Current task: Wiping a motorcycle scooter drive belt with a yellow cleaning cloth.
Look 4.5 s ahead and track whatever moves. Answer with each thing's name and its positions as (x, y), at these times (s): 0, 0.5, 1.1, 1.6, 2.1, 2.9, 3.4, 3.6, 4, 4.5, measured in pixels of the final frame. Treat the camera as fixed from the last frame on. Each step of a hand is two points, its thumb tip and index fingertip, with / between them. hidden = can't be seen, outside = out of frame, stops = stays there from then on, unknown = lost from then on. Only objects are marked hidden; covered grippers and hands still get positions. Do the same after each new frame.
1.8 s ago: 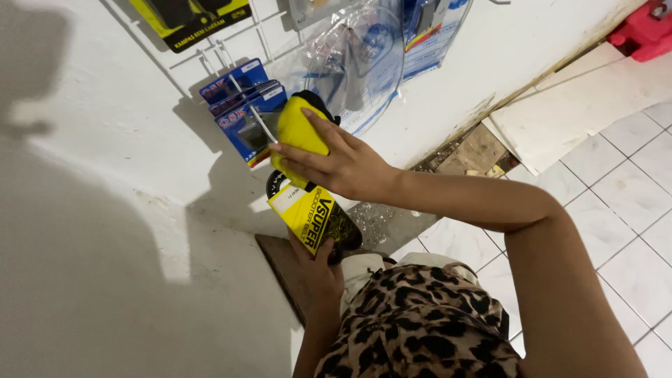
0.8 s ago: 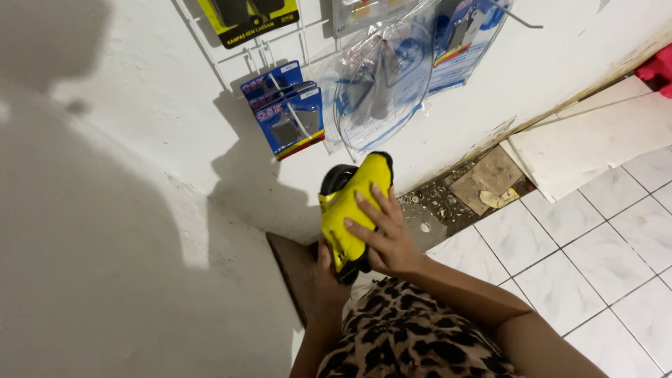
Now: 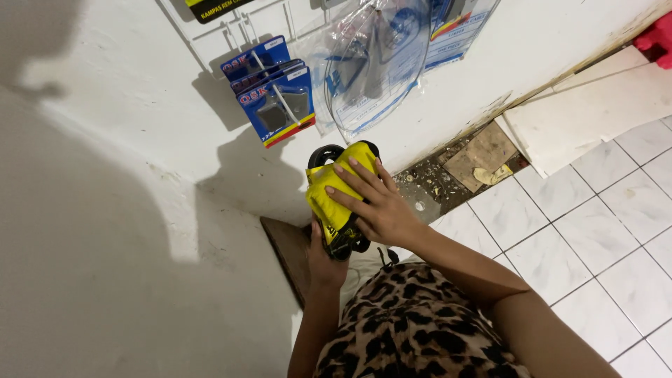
black drive belt in yellow sleeve: (333, 203) (344, 182) (394, 141) (407, 147) (390, 160) (365, 161) (363, 159) (356, 152) (326, 161) (327, 183)
yellow cleaning cloth: (342, 190) (354, 158) (422, 169) (455, 183) (442, 194) (384, 203) (392, 182) (395, 185) (352, 197) (341, 207)
left hand: (307, 224)/(320, 209) (321, 197)/(331, 180) (400, 173)/(374, 132) (391, 154)/(379, 128) (376, 169)/(370, 146) (341, 167)/(346, 150) (349, 167)/(351, 149) (337, 158)/(343, 143) (313, 171)/(318, 157) (316, 185)/(314, 175)
right hand: (349, 209)/(326, 192) (362, 180)/(339, 161) (428, 196)/(418, 160) (449, 200)/(458, 170) (429, 216)/(439, 186) (403, 235)/(377, 191) (390, 187)/(390, 161) (389, 174)/(388, 142) (349, 218)/(347, 194) (355, 227)/(336, 213)

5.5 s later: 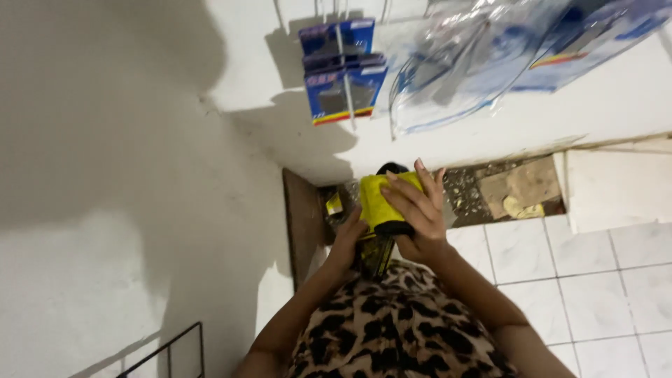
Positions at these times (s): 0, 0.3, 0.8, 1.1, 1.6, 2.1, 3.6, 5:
black drive belt in yellow sleeve: (380, 226) (387, 196) (391, 216) (374, 222) (380, 245) (375, 251) (377, 223) (349, 193)
yellow cleaning cloth: (391, 203) (384, 226) (412, 196) (407, 205) (406, 203) (453, 168) (387, 248) (377, 238)
left hand: (365, 220)/(366, 199) (369, 215)/(377, 204) (378, 214)/(375, 194) (367, 220)/(363, 191) (368, 243)/(372, 215) (361, 249)/(370, 218) (357, 227)/(356, 195) (321, 214)/(328, 189)
right hand: (389, 230)/(377, 196) (398, 257)/(376, 223) (431, 230)/(402, 194) (413, 213)/(403, 194) (423, 198)/(389, 199) (463, 173)/(454, 150) (370, 268)/(369, 251) (371, 250)/(367, 231)

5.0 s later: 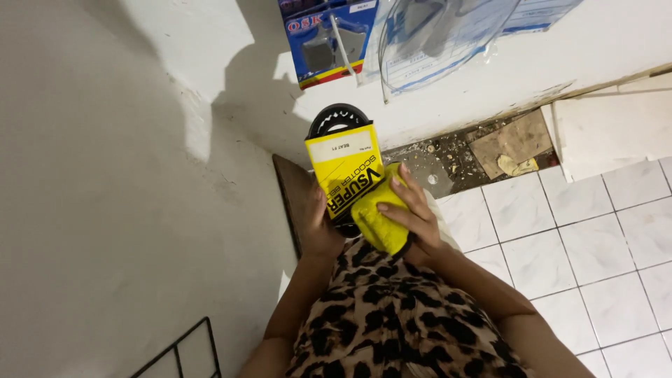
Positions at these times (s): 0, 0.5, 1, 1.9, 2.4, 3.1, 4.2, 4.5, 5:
black drive belt in yellow sleeve: (348, 171) (349, 179) (346, 182) (356, 185) (357, 182) (368, 200) (341, 173) (366, 179) (370, 188)
yellow cleaning cloth: (384, 212) (389, 204) (368, 222) (363, 191) (360, 195) (384, 172) (357, 221) (371, 178) (378, 175)
left hand: (320, 196)/(325, 170) (321, 208)/(334, 182) (310, 215)/(330, 189) (321, 213)/(339, 189) (333, 209)/(341, 178) (355, 223)/(356, 190) (309, 197)/(344, 182) (363, 219)/(362, 190) (359, 211)/(370, 188)
right hand: (379, 226)/(373, 207) (379, 217)/(377, 199) (371, 237)/(353, 225) (371, 226)/(353, 188) (357, 224)/(338, 195) (381, 215)/(365, 166) (355, 235)/(339, 226) (373, 192)/(359, 171) (377, 204)/(362, 169)

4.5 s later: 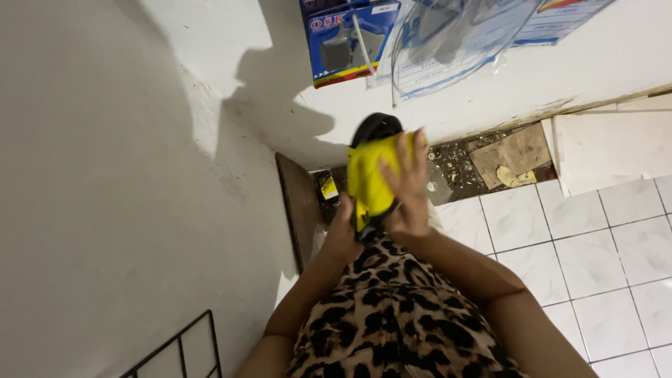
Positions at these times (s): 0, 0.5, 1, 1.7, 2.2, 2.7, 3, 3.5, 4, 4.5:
black drive belt in yellow sleeve: (374, 176) (378, 185) (371, 176) (366, 178) (370, 189) (351, 170) (379, 188) (338, 162) (389, 190) (333, 159)
yellow cleaning cloth: (381, 174) (389, 172) (371, 212) (370, 204) (386, 163) (367, 216) (408, 142) (362, 224) (411, 133) (361, 221)
left hand: (369, 216)/(369, 187) (366, 208)/(377, 185) (335, 186)/(365, 184) (333, 202)/(352, 189) (340, 208)/(357, 187) (317, 183)/(350, 181) (348, 200)/(369, 190) (305, 172)/(344, 169) (379, 216)/(384, 196) (302, 171)/(342, 166)
right hand: (382, 189)/(370, 166) (386, 201)/(374, 165) (366, 225)/(350, 219) (362, 218)/(346, 211) (380, 190)/(366, 158) (368, 238)/(347, 228) (399, 161)/(386, 137) (366, 256)/(342, 239) (400, 153)/(387, 124) (361, 248)/(338, 237)

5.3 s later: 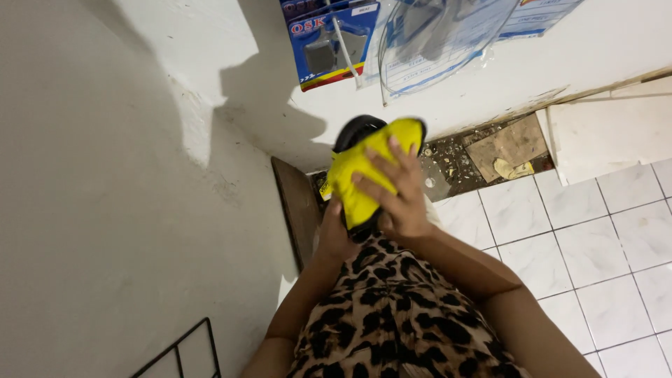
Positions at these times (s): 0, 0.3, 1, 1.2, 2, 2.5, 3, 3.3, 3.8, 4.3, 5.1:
black drive belt in yellow sleeve: (359, 178) (353, 168) (372, 179) (342, 164) (335, 161) (344, 167) (366, 181) (337, 167) (371, 182) (327, 156) (362, 175)
yellow cleaning cloth: (372, 171) (365, 203) (385, 180) (362, 217) (360, 207) (410, 201) (377, 180) (364, 224) (393, 143) (357, 211) (375, 172)
left hand: (327, 196)/(348, 181) (316, 183)/(340, 180) (341, 198)/(360, 181) (307, 184)/(342, 177) (302, 188)/(331, 181) (337, 180)/(355, 175) (349, 205)/(358, 182) (310, 184)/(335, 180) (346, 192)/(360, 175) (315, 166)/(337, 159) (344, 202)/(354, 182)
right hand: (363, 199)/(347, 178) (361, 220)/(347, 212) (375, 205)/(363, 187) (362, 240)/(343, 229) (358, 228)/(343, 220) (402, 225)/(409, 197) (374, 204)/(360, 193) (372, 252)/(354, 239) (393, 162)/(381, 142) (365, 232)/(346, 226) (372, 194)/(357, 177)

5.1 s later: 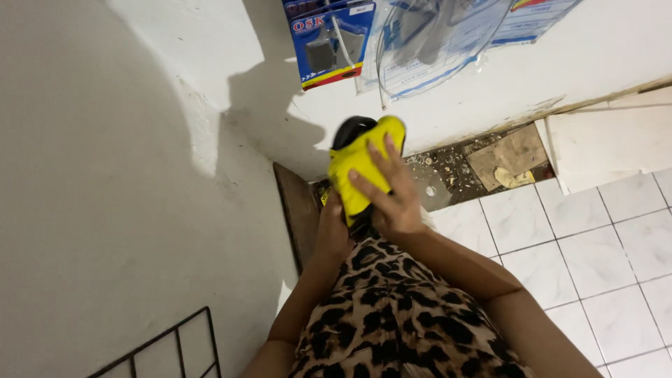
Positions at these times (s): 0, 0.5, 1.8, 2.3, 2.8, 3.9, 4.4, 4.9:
black drive belt in yellow sleeve: (355, 174) (318, 164) (330, 164) (320, 163) (365, 174) (352, 180) (342, 173) (327, 166)
yellow cleaning cloth: (364, 168) (349, 219) (351, 204) (366, 248) (368, 138) (389, 154) (354, 192) (368, 222)
left hand: (338, 200)/(348, 182) (290, 178)/(318, 173) (304, 187)/(328, 175) (308, 181)/(308, 166) (340, 194)/(348, 175) (331, 192)/(350, 182) (345, 208)/(341, 187) (303, 177)/(330, 172)
right hand: (362, 190)/(347, 173) (358, 241)/(337, 233) (365, 220)/(339, 213) (376, 255)/(354, 247) (385, 149)/(359, 131) (403, 162)/(377, 151) (355, 211)/(340, 204) (375, 249)/(356, 242)

